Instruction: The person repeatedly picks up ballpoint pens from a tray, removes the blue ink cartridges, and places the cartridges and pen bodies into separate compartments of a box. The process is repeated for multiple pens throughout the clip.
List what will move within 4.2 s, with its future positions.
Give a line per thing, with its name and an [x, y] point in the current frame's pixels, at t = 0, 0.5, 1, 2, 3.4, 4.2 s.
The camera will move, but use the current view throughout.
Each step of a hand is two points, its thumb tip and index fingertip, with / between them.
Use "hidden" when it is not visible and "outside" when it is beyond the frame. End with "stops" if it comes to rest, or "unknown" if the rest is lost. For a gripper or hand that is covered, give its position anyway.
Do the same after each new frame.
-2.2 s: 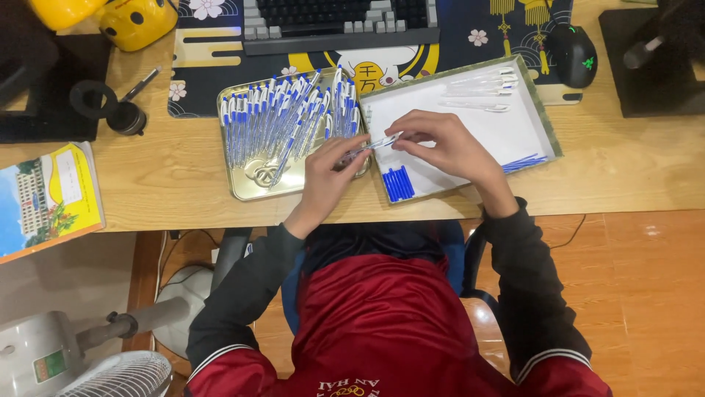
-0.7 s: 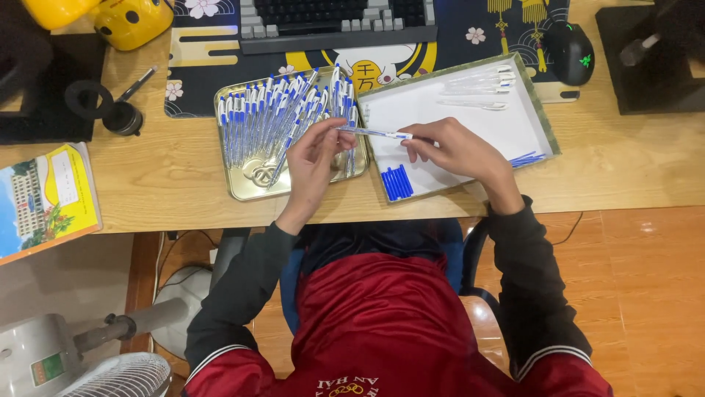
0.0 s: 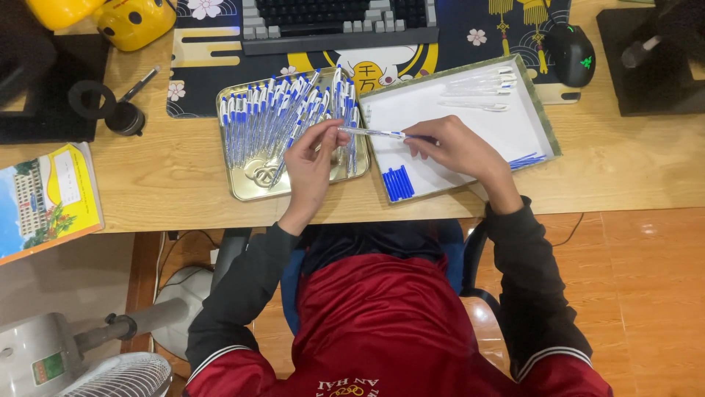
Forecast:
clear pen barrel with white clip: [370, 132] [359, 122] [338, 119] [340, 118] stops
thin blue ink cartridge: hidden [417, 121] [406, 120] [416, 144] [504, 169] [512, 161]
left hand: [332, 130]/[341, 120] [322, 126]/[329, 115] [310, 126]/[317, 112] [312, 128]/[321, 114] [320, 126]/[327, 115] [313, 127]/[323, 115]
right hand: [409, 143]/[398, 138] [422, 127]/[418, 118] [416, 129]/[414, 119] [487, 114]/[478, 104] [517, 145]/[513, 152] [393, 146]/[388, 130]

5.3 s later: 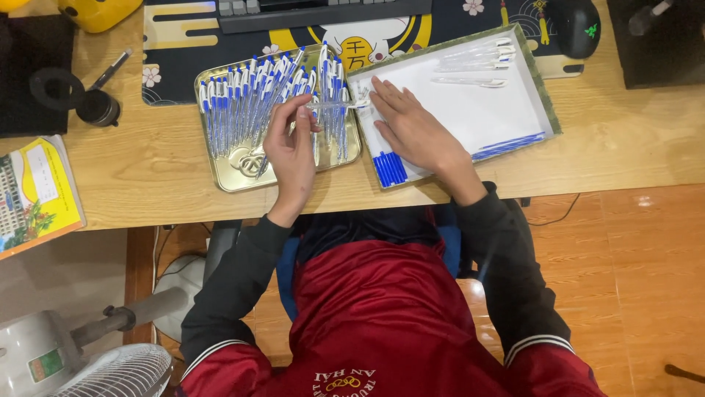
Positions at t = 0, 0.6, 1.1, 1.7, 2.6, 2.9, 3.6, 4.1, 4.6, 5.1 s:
clear pen barrel with white clip: [337, 105] [377, 102] [461, 73] [481, 75] hidden hidden hidden hidden hidden hidden
clear ballpoint pen with white clip: hidden hidden hidden hidden hidden hidden [301, 64] [351, 87] [374, 111] [358, 91]
blue pen plunger: hidden hidden hidden hidden hidden hidden [319, 30] [383, 61] [412, 94] [390, 65]
left hand: [301, 111]/[311, 96] [334, 120]/[342, 108] [343, 123]/[350, 110] [340, 122]/[351, 111] [313, 115]/[312, 99] [318, 127]/[308, 116] [290, 98]/[297, 98] [318, 114]/[330, 116] [337, 129]/[346, 128] [323, 122]/[330, 117]
right hand: [375, 125]/[367, 94] [396, 108]/[387, 84] [475, 83]/[471, 69] [499, 84]/[501, 69] [491, 85]/[488, 80] [489, 86]/[485, 82] [483, 84]/[475, 82] [398, 125]/[392, 125] [376, 139]/[368, 141] [363, 149]/[356, 150]

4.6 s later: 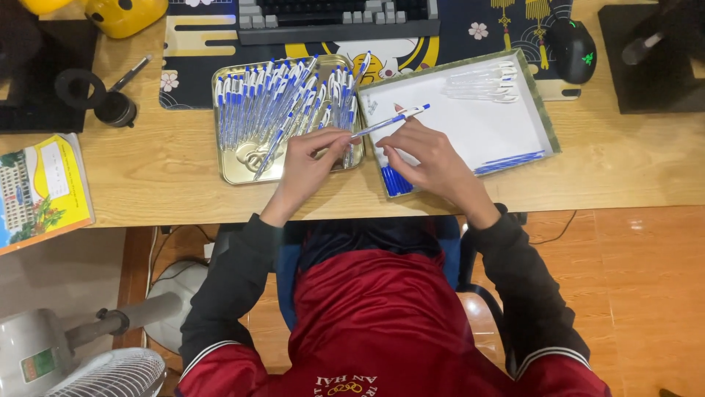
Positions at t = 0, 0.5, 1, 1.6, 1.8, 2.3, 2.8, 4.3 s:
clear ballpoint pen with white clip: [386, 122] [371, 103] [378, 115] [376, 121] [378, 121] [382, 120] [376, 120] [376, 115]
blue pen plunger: [422, 108] [402, 80] [411, 94] [402, 87] [405, 86] [410, 92] [418, 113] [468, 91]
left hand: [349, 138]/[358, 137] [336, 131]/[343, 126] [347, 141]/[352, 137] [358, 156]/[360, 143] [359, 157]/[363, 144] [358, 153]/[362, 141] [337, 130]/[347, 123] [334, 128]/[345, 132]
right hand: [385, 149]/[378, 151] [374, 158]/[366, 158] [375, 155]/[369, 155] [372, 157]/[368, 154] [372, 158]/[370, 155] [374, 156]/[371, 154] [414, 120]/[406, 108] [478, 101]/[481, 87]

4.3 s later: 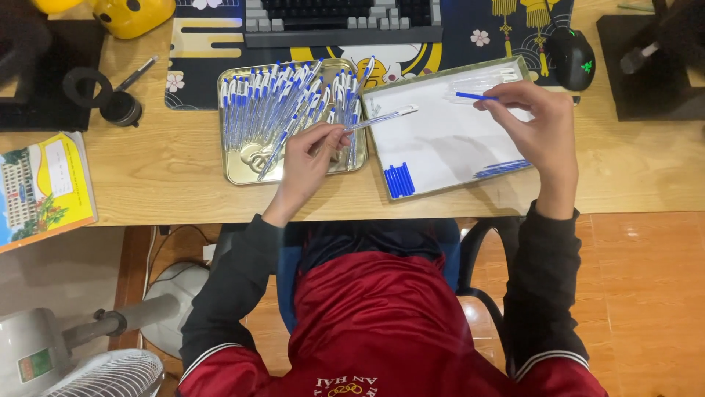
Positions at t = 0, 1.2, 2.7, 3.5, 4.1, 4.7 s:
clear ballpoint pen with white clip: [381, 118] [377, 118] [387, 132] [382, 147] [364, 129] [351, 122]
blue pen plunger: [471, 96] [407, 180] stops
left hand: [340, 130]/[350, 134] [341, 130]/[350, 136] [348, 138]/[356, 129] [350, 139]/[356, 130] [331, 126]/[334, 117] [327, 122]/[329, 113]
right hand: [481, 105]/[484, 92] [399, 171]/[404, 174] [425, 138]/[432, 94] [405, 161]/[397, 148] [414, 148]/[410, 138] [417, 145]/[415, 135]

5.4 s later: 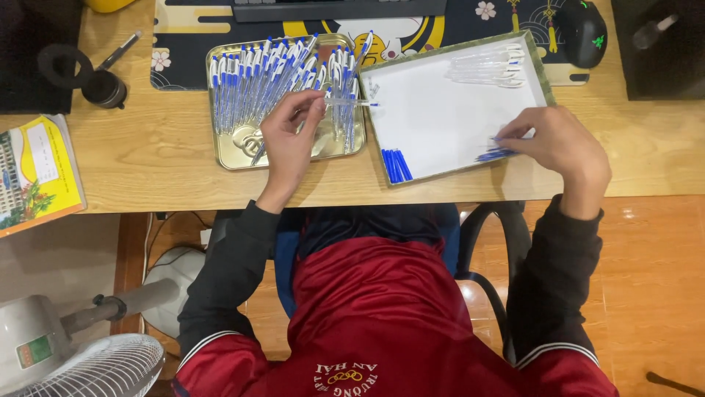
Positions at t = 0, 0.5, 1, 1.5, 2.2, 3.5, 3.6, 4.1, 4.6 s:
clear ballpoint pen with white clip: [347, 103] [347, 102] [346, 103] [347, 104] [346, 104] [360, 98] [363, 107] [479, 61] [486, 70]
thin blue ink cartridge: [509, 142] [497, 152] hidden hidden hidden hidden hidden hidden hidden
left hand: [322, 104]/[324, 94] [320, 103]/[322, 92] [321, 103]/[322, 92] [319, 103]/[323, 93] [319, 102]/[321, 92] [321, 105]/[323, 92] [328, 107]/[330, 96] [326, 109]/[333, 98] [333, 116]/[337, 104]
right hand: [499, 143]/[499, 140] [479, 125]/[477, 118] [394, 158]/[395, 153] [394, 156]/[395, 148] [385, 139]/[380, 137] [383, 106]/[373, 94] [386, 116]/[379, 105] [497, 60]/[497, 48] [519, 60]/[514, 56]

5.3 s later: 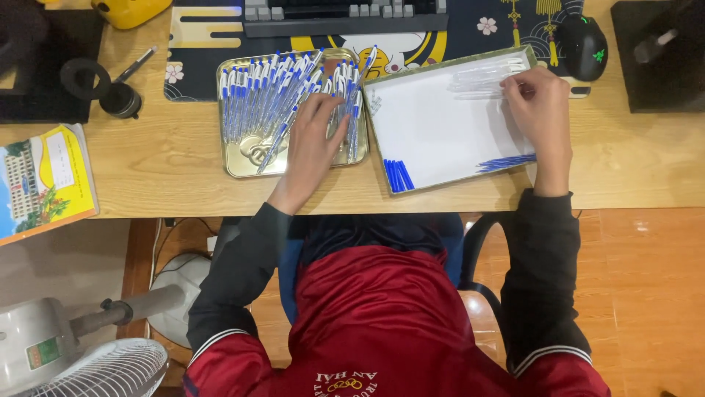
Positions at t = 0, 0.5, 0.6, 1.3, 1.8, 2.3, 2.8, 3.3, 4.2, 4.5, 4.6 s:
blue and white ballpoint pen: [360, 79] [359, 78] [358, 68] [414, 125] [384, 97] [384, 105] [381, 109] [384, 110] [384, 108] [393, 104] [394, 105]
left hand: [347, 116]/[346, 99] [350, 89]/[352, 83] [346, 86]/[348, 77] [385, 163]/[392, 147] [362, 138]/[367, 125] [366, 148]/[368, 137] [366, 152]/[366, 142] [366, 153]/[368, 141] [367, 152]/[367, 143] [360, 135]/[366, 125] [362, 134]/[368, 123]
right hand: [510, 80]/[503, 83] [514, 78]/[507, 81] [518, 77]/[506, 80] [425, 114]/[417, 90] [382, 140]/[370, 139] [385, 146]/[379, 145] [376, 154]/[377, 149] [364, 156]/[364, 145] [369, 152]/[379, 158] [403, 122]/[399, 126] [417, 102]/[422, 86]

